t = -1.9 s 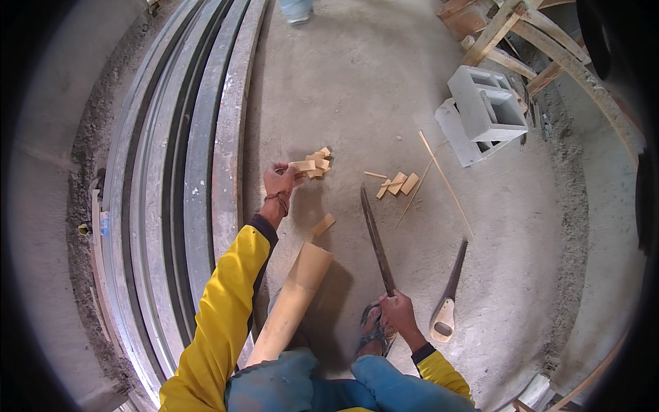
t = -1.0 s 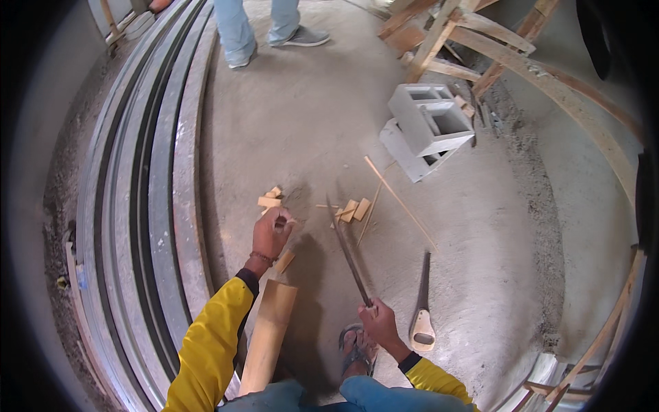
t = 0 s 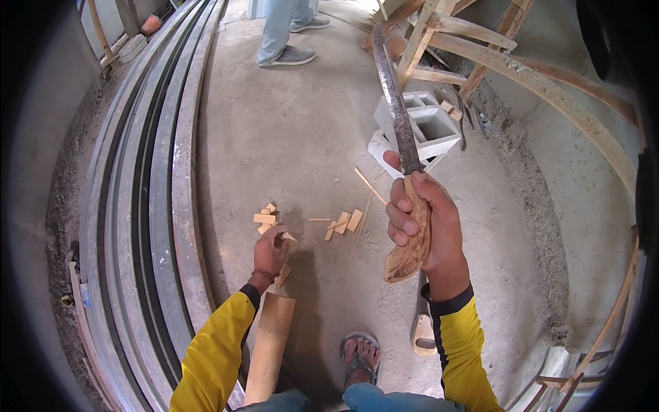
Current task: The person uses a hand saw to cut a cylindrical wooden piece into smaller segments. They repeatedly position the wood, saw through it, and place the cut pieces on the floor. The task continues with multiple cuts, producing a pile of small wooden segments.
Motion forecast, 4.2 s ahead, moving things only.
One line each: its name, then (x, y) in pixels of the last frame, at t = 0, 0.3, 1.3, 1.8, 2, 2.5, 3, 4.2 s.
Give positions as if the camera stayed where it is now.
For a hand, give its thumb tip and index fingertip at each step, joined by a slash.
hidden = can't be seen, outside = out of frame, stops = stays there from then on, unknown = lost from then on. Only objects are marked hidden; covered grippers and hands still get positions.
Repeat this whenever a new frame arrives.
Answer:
machete with wooden handle: (406, 149) (401, 146) (366, 230) (348, 280) (352, 274) (355, 280) (355, 284) (344, 277)
flat bamboo piece: (289, 238) (291, 237) (290, 227) (287, 231) (285, 231) (276, 229) stops
flat bamboo piece: (283, 275) (283, 275) (283, 275) (283, 275) (283, 275) (283, 275) (286, 259) (310, 241)
left hand: (286, 244)/(284, 233) (286, 239)/(279, 231) (286, 227)/(278, 221) (286, 233)/(282, 229) (282, 231)/(276, 229) (281, 263)/(274, 251) (290, 266)/(290, 257) (307, 243)/(308, 237)
right hand: (418, 174)/(388, 159) (411, 168)/(383, 158) (368, 278)/(370, 264) (362, 322)/(365, 314) (363, 316)/(365, 311) (366, 321)/(367, 319) (365, 324)/(367, 321) (359, 319)/(361, 316)

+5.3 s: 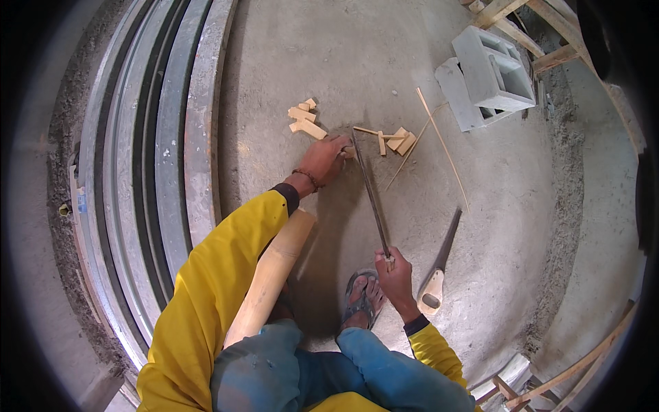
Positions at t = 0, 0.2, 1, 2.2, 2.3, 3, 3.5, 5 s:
machete with wooden handle: (374, 203) (374, 203) (375, 201) (373, 194) (373, 194) (371, 187) (373, 191) (367, 189)
right hand: (379, 257)/(380, 252) (379, 257)/(380, 253) (380, 256)/(381, 253) (378, 246)/(380, 242) (378, 246)/(380, 241) (377, 237)/(379, 235) (376, 238)/(379, 237) (371, 231)/(374, 230)

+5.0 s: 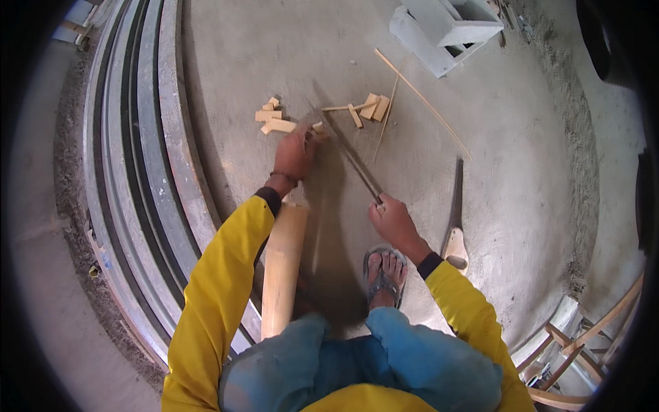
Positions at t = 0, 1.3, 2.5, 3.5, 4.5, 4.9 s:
machete with wooden handle: (356, 168) (398, 182) (359, 183) (398, 176) (384, 176) (380, 175)
flat bamboo piece: (318, 128) (281, 115) stops
flat bamboo piece: (370, 106) (370, 106) (311, 83) (321, 112) (324, 135) (320, 125)
left hand: (317, 138)/(312, 131) (347, 101)/(352, 88) (301, 87)/(294, 84) (311, 126)/(313, 122) (325, 145)/(317, 134) (324, 132)/(314, 125)
right hand: (371, 208)/(376, 206) (402, 234)/(402, 238) (377, 223)/(382, 224) (405, 228)/(406, 228) (396, 234)/(397, 234) (392, 233)/(393, 231)

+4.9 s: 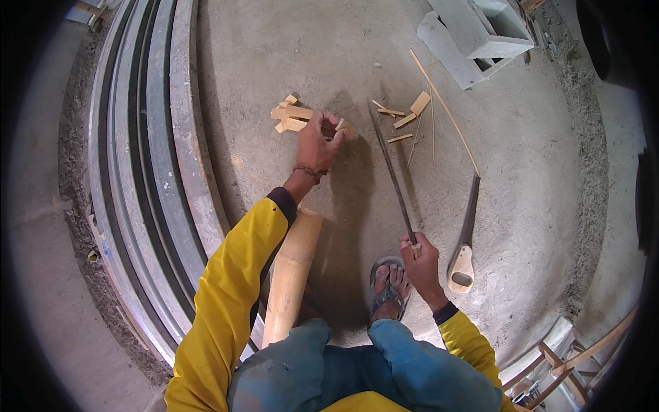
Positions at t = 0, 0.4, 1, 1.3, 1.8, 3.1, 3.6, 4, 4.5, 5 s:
machete with wooden handle: (396, 183) (394, 182) (388, 169) (386, 168) (386, 164) (384, 162) (381, 160) (382, 160) (385, 168) (380, 165)
flat bamboo piece: (341, 127) (354, 135) (357, 126) (357, 124) (360, 123) (354, 118) (352, 119) (351, 121) (350, 114) (341, 119)
left hand: (344, 133)/(334, 125) (357, 138)/(355, 124) (361, 128)/(352, 118) (361, 127)/(351, 119) (361, 128)/(351, 122) (348, 125)/(338, 111) (338, 132)/(329, 114) (350, 129)/(340, 110) (349, 123)/(339, 109) (335, 109)/(330, 111)
right hand: (404, 244)/(405, 242) (402, 240)/(403, 239) (397, 224)/(402, 216) (396, 221)/(403, 213) (397, 217)/(404, 210) (392, 210)/(401, 204) (392, 211)/(401, 206) (394, 212)/(402, 204) (393, 213)/(401, 204) (392, 215)/(400, 211)

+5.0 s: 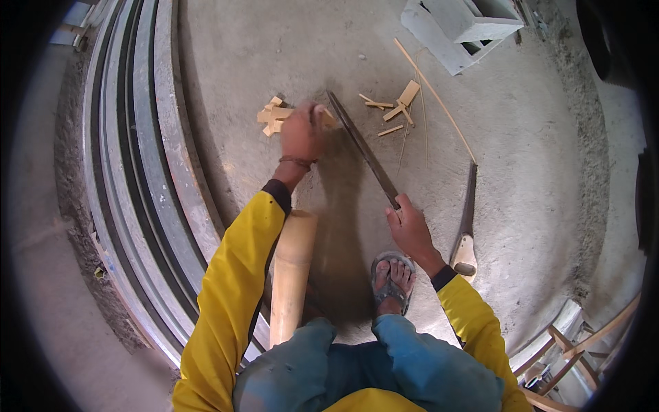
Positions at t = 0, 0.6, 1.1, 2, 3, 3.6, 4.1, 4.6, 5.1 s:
machete with wooden handle: (372, 160) (409, 173) (369, 190) (390, 163) (382, 159) (390, 148) (377, 153) (375, 153) (372, 149)
flat bamboo piece: (326, 116) (290, 107) stops
flat bamboo piece: (409, 93) (409, 93) (409, 93) (346, 117) (351, 122) (342, 112) (343, 125) stops
left hand: (320, 106)/(315, 109) (352, 82)/(355, 68) (398, 86)/(402, 76) (345, 119)/(343, 111) (346, 126)/(343, 120) (345, 119)/(337, 121) (342, 127)/(337, 121) stops
right hand: (388, 210)/(396, 204) (410, 227)/(412, 222) (386, 238)/(391, 230) (405, 225)/(410, 218) (396, 217)/(402, 209) (400, 212)/(403, 207) (397, 212)/(402, 204) (393, 211)/(400, 203) (390, 209)/(396, 200)

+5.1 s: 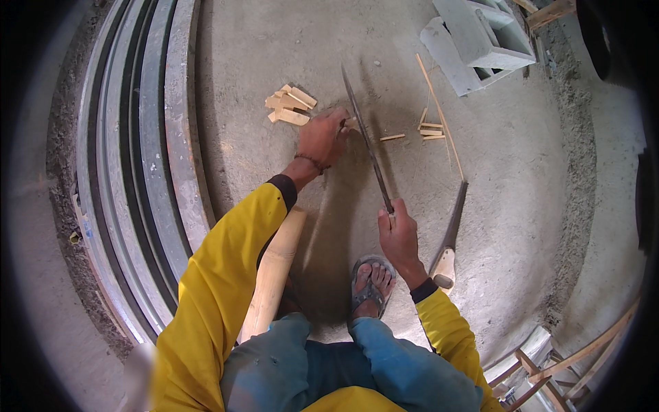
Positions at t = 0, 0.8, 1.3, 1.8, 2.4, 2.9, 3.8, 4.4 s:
machete with wooden handle: (372, 152) (373, 153) (379, 165) (373, 161) (374, 161) (374, 162) (370, 177) (371, 170)
flat bamboo piece: (350, 123) (351, 121) (354, 116) (352, 121) (347, 123) (349, 116) (337, 114) (329, 120)
left hand: (347, 130)/(344, 120) (347, 128)/(344, 116) (344, 131)/(336, 110) (353, 123)/(346, 109) (310, 120)/(311, 110) (337, 122)/(328, 98) (348, 119)/(331, 111) (327, 124)/(319, 116)

